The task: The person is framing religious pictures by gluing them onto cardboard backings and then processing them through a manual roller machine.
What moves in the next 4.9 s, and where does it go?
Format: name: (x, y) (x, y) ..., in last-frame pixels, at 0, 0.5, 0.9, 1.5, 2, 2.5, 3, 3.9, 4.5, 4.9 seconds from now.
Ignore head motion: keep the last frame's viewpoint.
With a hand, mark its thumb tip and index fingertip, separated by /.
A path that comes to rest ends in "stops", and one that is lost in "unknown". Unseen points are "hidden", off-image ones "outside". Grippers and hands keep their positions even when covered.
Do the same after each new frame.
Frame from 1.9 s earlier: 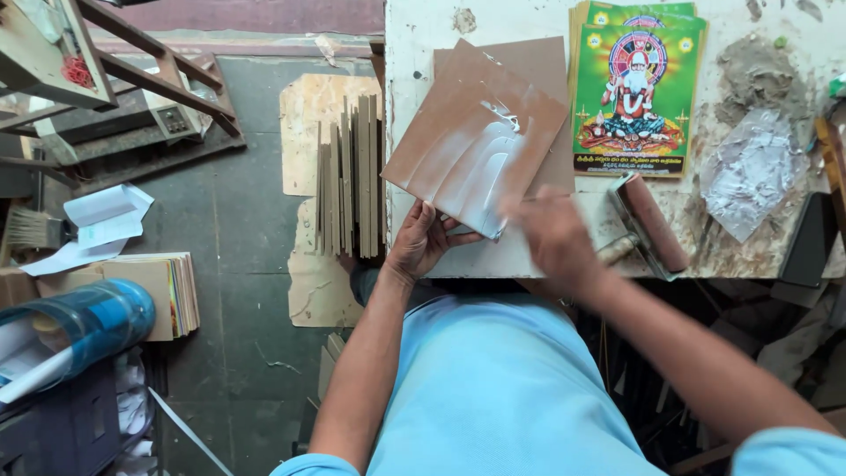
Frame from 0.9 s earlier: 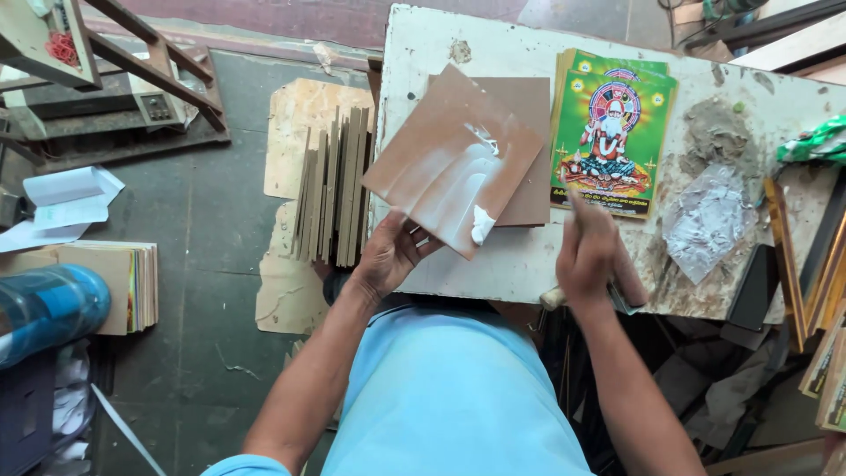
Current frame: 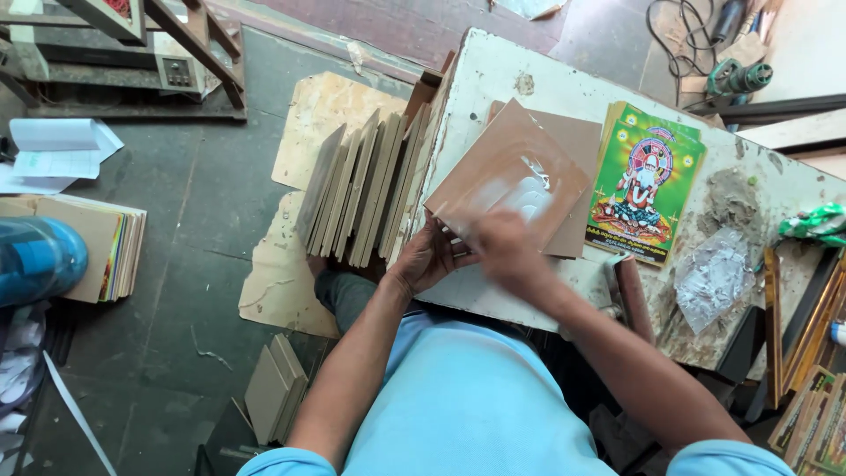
brown cardboard backing: (509, 185) (506, 185) (502, 183) (496, 181) (492, 179) (487, 176) (486, 173) (510, 192) (507, 183) (510, 174)
flat glue scraper: (456, 222) (442, 237) (509, 176) (465, 231) (476, 219) (516, 232) (551, 169) (505, 249) (504, 249) (534, 271)
left hand: (430, 209)/(467, 214) (426, 209)/(469, 215) (429, 213)/(471, 216) (428, 213)/(464, 213) (428, 215)/(462, 211) (428, 209)/(462, 202) (449, 212)/(465, 196) (479, 213)/(489, 204) (482, 213)/(490, 201) (486, 208)/(493, 199)
right hand: (490, 220)/(483, 215) (483, 241)/(476, 227) (522, 199)/(517, 186) (500, 241)/(487, 221) (511, 230)/(497, 207) (539, 251)/(531, 225) (579, 171)/(574, 155) (560, 247)/(553, 224) (553, 247)/(544, 228) (577, 269)/(564, 264)

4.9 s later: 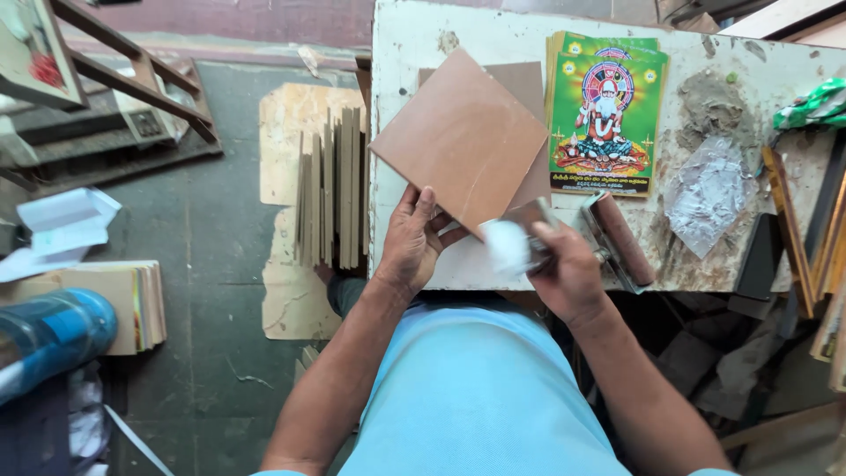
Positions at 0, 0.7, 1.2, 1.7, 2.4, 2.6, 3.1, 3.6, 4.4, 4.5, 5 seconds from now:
brown cardboard backing: (460, 141) (395, 115) (431, 132) (441, 144) (441, 144) (441, 144) hidden hidden hidden hidden hidden
flat glue scraper: (526, 231) (649, 192) (640, 228) stops
green religious picture: (605, 122) (605, 122) (605, 122) (584, 95) (614, 55) (496, 91) (455, 132) (452, 134) (450, 134) (450, 134) (442, 133)
left hand: (428, 188)/(439, 175) (329, 73)/(346, 92) (443, 37)/(439, 58) (451, 0)/(455, 6) (456, 134)/(450, 114) (431, 161)/(424, 150) (388, 177)/(380, 176) (387, 177)/(379, 176) (385, 181)/(377, 181) (385, 181)/(377, 181) (377, 186)/(371, 184)
right hand: (541, 229)/(527, 226) (700, 208)/(705, 186) (608, 152)/(645, 141) (605, 159)/(639, 155) (652, 148)/(657, 147) (564, 166)/(571, 162) (506, 194)/(510, 194) (502, 195)/(509, 195) (499, 192)/(508, 194) (499, 192)/(508, 194) (513, 180)/(512, 178)

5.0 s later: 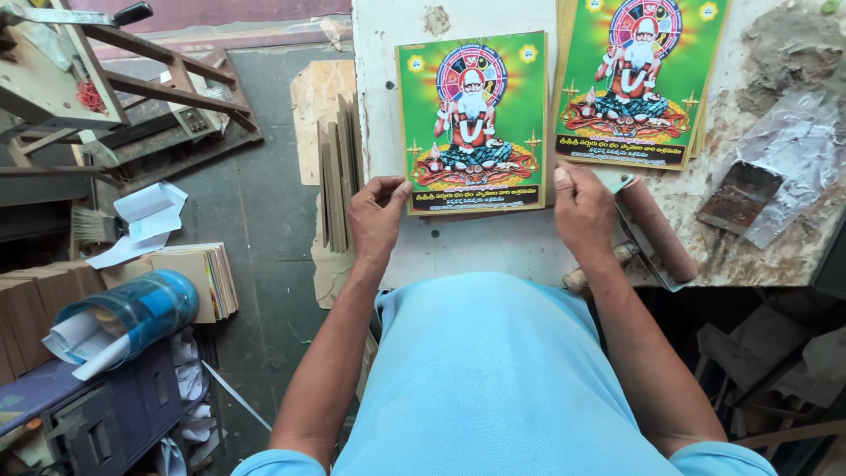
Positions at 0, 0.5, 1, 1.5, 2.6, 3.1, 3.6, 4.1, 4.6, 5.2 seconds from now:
left hand: (408, 184)/(403, 182) (414, 191)/(407, 189) (424, 206)/(405, 212) (424, 208)/(408, 216) (407, 82)/(386, 96) (408, 62)/(385, 71) (398, 51)/(385, 64) (402, 53)/(385, 66) stops
right hand: (558, 169)/(559, 164) (537, 182)/(547, 174) (528, 195)/(554, 208) (528, 197)/(545, 207) (528, 73)/(548, 70) (516, 44)/(538, 42) (512, 44)/(526, 25) (518, 42)/(529, 26) (520, 41)/(539, 19) (582, 222)/(600, 203)

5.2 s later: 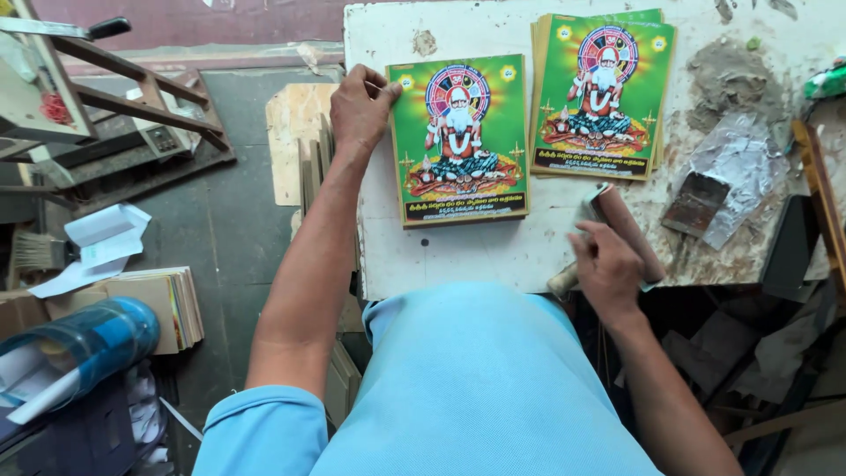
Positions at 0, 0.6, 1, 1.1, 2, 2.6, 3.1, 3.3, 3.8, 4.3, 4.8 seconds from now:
green religious picture: (460, 139) (460, 163) (439, 126) (436, 93) (414, 145) (406, 89) (415, 181) (402, 195) (407, 94) (414, 205) (414, 205)
hand roller with wooden handle: (627, 235) (623, 252) (513, 196) (499, 180) (470, 210) (454, 58) (445, 234) (443, 238) (446, 51) (443, 249) (418, 233)
left hand: (397, 88)/(379, 90) (416, 213)/(402, 198) (402, 201)/(392, 180) (403, 193)/(392, 173) (401, 217)/(385, 191) (410, 206)/(392, 178) (404, 241)/(396, 209) (423, 258)/(383, 207) (433, 224)/(370, 176) (441, 244)/(363, 211) (448, 264)/(408, 230)
right hand: (563, 243)/(578, 226) (630, 246)/(638, 249) (539, 169)/(541, 158) (520, 146)/(523, 145) (488, 167)/(493, 175) outside/(487, 1) (465, 194)/(470, 200) (449, 185)/(458, 194) (458, 5)/(465, 16) (441, 220)/(445, 228) (409, 191)/(414, 193)

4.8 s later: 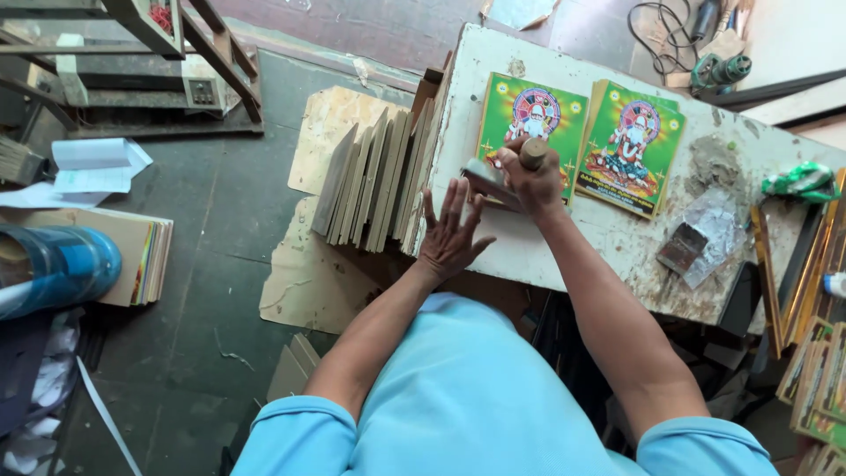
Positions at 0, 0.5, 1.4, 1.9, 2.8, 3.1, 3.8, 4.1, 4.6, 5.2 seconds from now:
green religious picture: (533, 135) (522, 129) (534, 130) (541, 137) (539, 160) (546, 161) (503, 213) (537, 271) (563, 346) (550, 450)
hand roller with wooden handle: (500, 188) (509, 104) (595, 109) (573, 163) (609, 279) (634, 296) (622, 314) (636, 327) (706, 260) hidden
left hand: (494, 239)/(479, 193) (496, 245)/(478, 190) (489, 241)/(475, 194) (494, 242)/(480, 193) (488, 201)/(460, 197) (489, 191)/(467, 193) (468, 266)/(460, 264) (516, 335)/(513, 325) (598, 449)/(585, 437) outside
right hand: (502, 152)/(505, 154) (511, 48)/(512, 64) (664, 64)/(649, 84) (632, 109)/(596, 124) (607, 220)/(604, 217) (619, 251)/(646, 233) (603, 344)/(616, 311) (629, 341)/(634, 317) (649, 359)/(622, 357) (596, 395)/(588, 393)

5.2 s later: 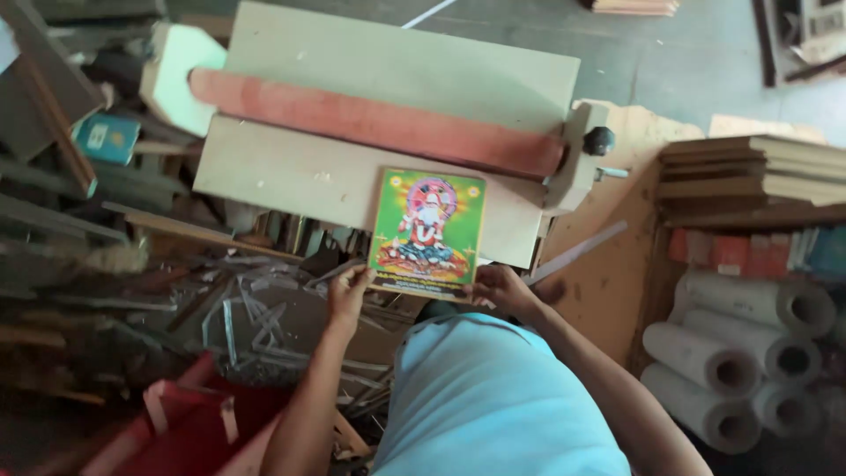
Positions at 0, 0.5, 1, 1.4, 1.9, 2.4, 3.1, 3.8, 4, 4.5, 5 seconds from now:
green religious picture: (426, 234) (414, 227) (389, 218) (389, 218) (389, 218) (489, 130) (504, 88) (493, 46) (484, 42) outside (596, 254)
roller machine crank handle: (612, 173) (612, 173) (581, 231) (560, 244) (592, 237) (680, 192) (724, 125) (611, 221) (592, 225) (614, 202) hidden
left hand: (372, 271)/(373, 269) (360, 250)/(355, 253) (501, 188)/(505, 138) (496, 182)/(508, 136) (509, 144)/(522, 102) (490, 73)/(488, 59) (482, 57)/(482, 45) outside outside outside (607, 162)/(623, 169)
right hand: (467, 288)/(467, 288) (603, 283)/(585, 288) (555, 201)/(547, 196) (545, 215)/(529, 230) (560, 219)/(584, 201) (645, 194)/(647, 196) (704, 88)/(701, 104) (591, 198)/(590, 200) (582, 203)/(587, 213) (589, 225)/(596, 220) (559, 378)/(579, 353)

